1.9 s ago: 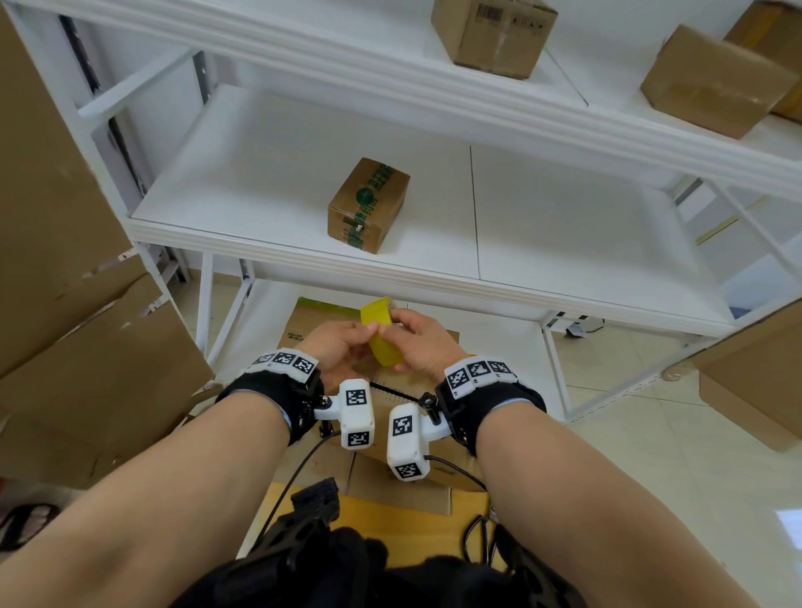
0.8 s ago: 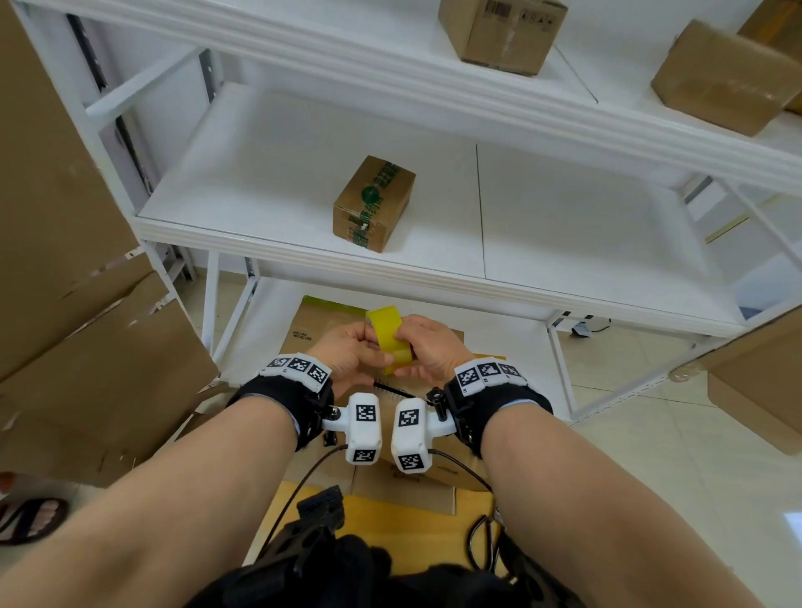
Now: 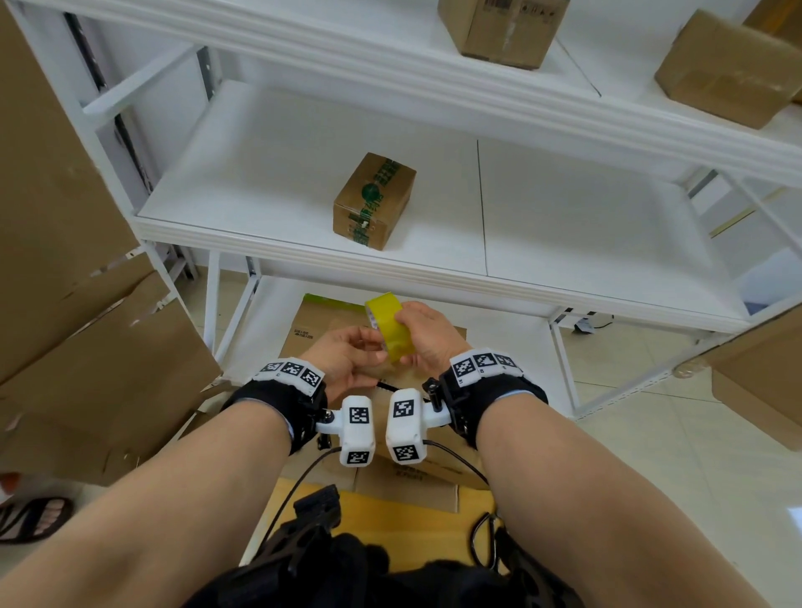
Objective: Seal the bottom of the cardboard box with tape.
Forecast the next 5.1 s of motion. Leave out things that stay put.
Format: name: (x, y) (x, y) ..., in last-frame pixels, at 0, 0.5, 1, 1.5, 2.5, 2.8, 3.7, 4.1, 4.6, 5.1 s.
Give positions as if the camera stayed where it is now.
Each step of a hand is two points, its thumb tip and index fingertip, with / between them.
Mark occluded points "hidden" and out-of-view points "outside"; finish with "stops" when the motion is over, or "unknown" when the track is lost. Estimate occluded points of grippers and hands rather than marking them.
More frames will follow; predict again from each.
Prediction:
yellow tape roll: (390, 326) (381, 319) (391, 327) (407, 329) (404, 338) (394, 327) (395, 311) (396, 308) (389, 299) (388, 297)
left hand: (385, 359)/(385, 342) (381, 336)/(381, 334) (388, 349)/(384, 348) (396, 336)/(402, 348) (389, 329)/(392, 337) (373, 315)/(381, 327) (387, 303)/(390, 313) (391, 296)/(392, 311) (377, 284)/(383, 299) (374, 270)/(383, 295)
right hand: (395, 314)/(385, 315) (387, 328)/(375, 310) (396, 319)/(393, 327) (408, 324)/(405, 327) (403, 331)/(398, 334) (401, 330)/(390, 326) (400, 307)/(394, 308) (401, 303)/(395, 305) (393, 302)/(382, 298) (395, 298)/(386, 293)

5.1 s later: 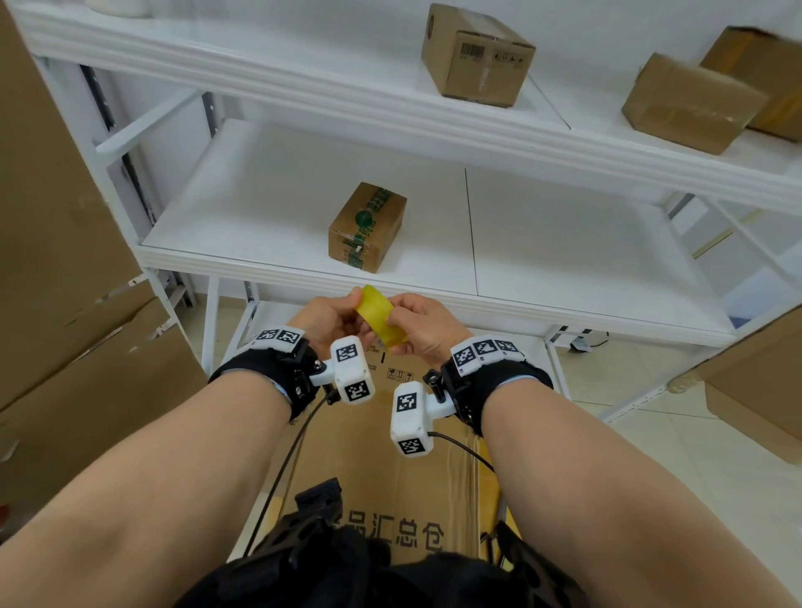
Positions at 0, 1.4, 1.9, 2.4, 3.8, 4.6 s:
yellow tape roll: (380, 316) (386, 310) (383, 302) (388, 307) (378, 284) (389, 302)
left hand: (366, 291)/(375, 314) (372, 285)/(385, 305) (380, 298)/(379, 301) (381, 306)/(386, 307) (387, 258)/(387, 271) (406, 262)/(398, 284)
right hand: (387, 317)/(378, 312) (382, 294)/(388, 307) (384, 294)/(384, 304) (395, 313)/(387, 306) (388, 274)/(383, 248) (390, 290)/(394, 299)

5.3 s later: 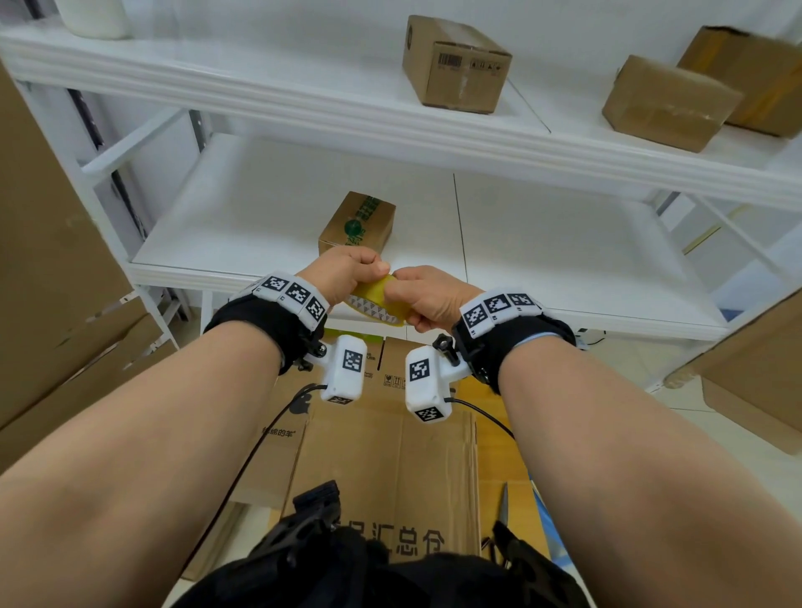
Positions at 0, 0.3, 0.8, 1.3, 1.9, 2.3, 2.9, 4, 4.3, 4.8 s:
yellow tape roll: (377, 301) (378, 303) (376, 303) (379, 297) (382, 298) (379, 304) (398, 278) (404, 273) (407, 269) (414, 278)
left hand: (389, 267)/(382, 284) (393, 267)/(388, 284) (386, 272)/(381, 287) (391, 268)/(385, 281) (395, 268)/(387, 280) (386, 274)/(379, 283) (368, 260)/(382, 254) (370, 268)/(384, 272) (371, 271)/(385, 267) (369, 254)/(376, 251)
right hand: (384, 297)/(386, 302) (380, 294)/(384, 302) (381, 296)/(384, 304) (378, 294)/(383, 300) (390, 289)/(390, 299) (375, 296)/(383, 305) (399, 274)/(395, 280) (404, 290)/(398, 280) (403, 286)/(404, 282) (409, 286)/(413, 282)

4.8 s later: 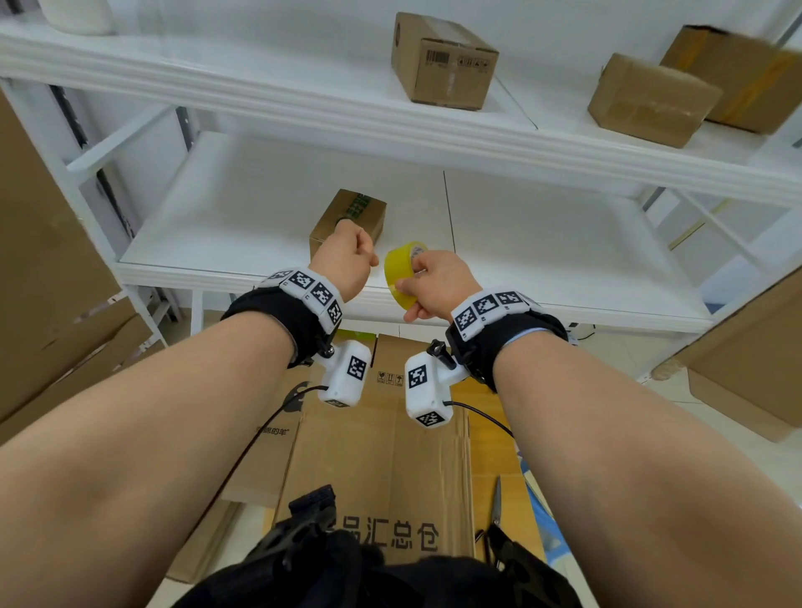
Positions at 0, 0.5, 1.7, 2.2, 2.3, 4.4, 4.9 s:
yellow tape roll: (405, 273) (396, 277) (409, 298) (406, 381) (397, 397) (428, 326) (416, 285)
large printed cardboard box: (378, 445) (378, 445) (378, 445) (378, 445) (378, 445) hidden (352, 355)
left hand: (360, 250)/(367, 247) (372, 266)/(378, 266) (378, 266)/(387, 269) (328, 366)/(324, 355) (318, 397)/(308, 391) unknown
right hand: (400, 281)/(404, 277) (393, 288)/(394, 282) (401, 282)/(399, 266) (396, 356)/(395, 357) (387, 375)/(385, 375) (430, 300)/(425, 301) (424, 277)/(419, 276)

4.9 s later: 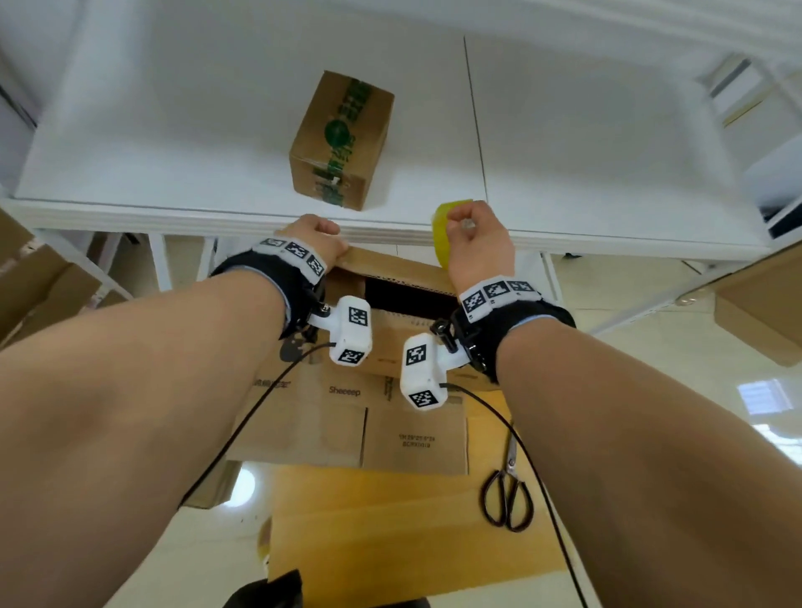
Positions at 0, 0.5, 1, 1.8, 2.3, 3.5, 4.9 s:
yellow tape roll: (449, 231) (444, 249) (446, 233) (398, 263) (443, 249) (388, 270) (356, 273)
large printed cardboard box: (376, 357) (386, 359) (389, 351) (370, 356) (383, 358) (374, 358) (361, 346)
left hand: (350, 241)/(342, 231) (407, 327)/(402, 244) (383, 315)/(400, 249) (353, 336)/(353, 275) (365, 299)/(360, 274) (367, 317)/(353, 265) (347, 310)/(301, 247)
right hand: (461, 220)/(453, 217) (461, 243)/(452, 238) (465, 212)/(455, 211) (414, 216)/(406, 225) (462, 201)/(453, 206) (393, 244)/(389, 247) (356, 235)/(345, 238)

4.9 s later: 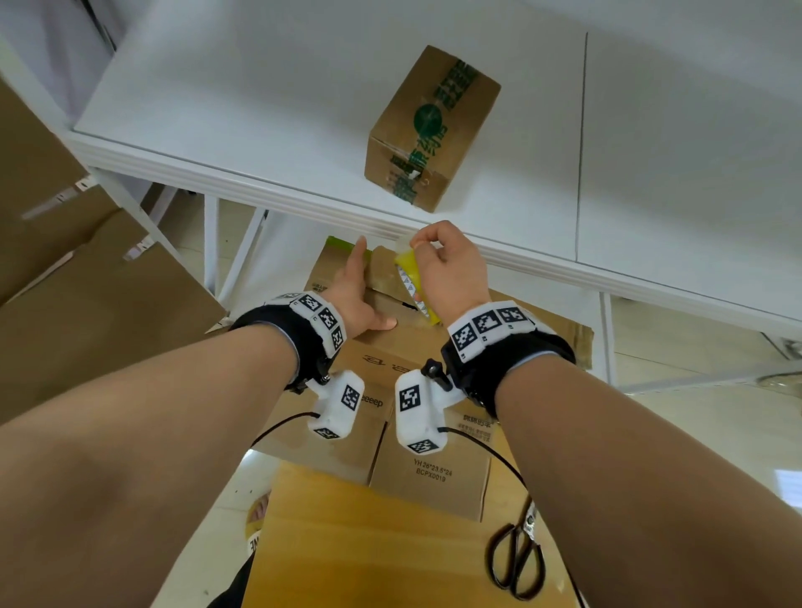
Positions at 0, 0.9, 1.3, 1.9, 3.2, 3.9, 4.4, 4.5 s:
yellow tape roll: (416, 286) (416, 305) (398, 302) (393, 303) (397, 272) (404, 281) (407, 282) (413, 281)
left hand: (394, 322)/(358, 240) (392, 321)/(380, 265) (390, 323)/(378, 265) (372, 276)/(362, 272) (354, 265)/(348, 269) (339, 273)/(333, 273) (343, 274)/(340, 274) (348, 271)/(346, 272)
right hand: (426, 242)/(413, 244) (399, 250)/(396, 261) (383, 255)/(375, 260) (380, 255)/(367, 259) (400, 293)/(411, 266) (417, 292)/(427, 268) (424, 280)/(425, 281) (431, 278)/(424, 286)

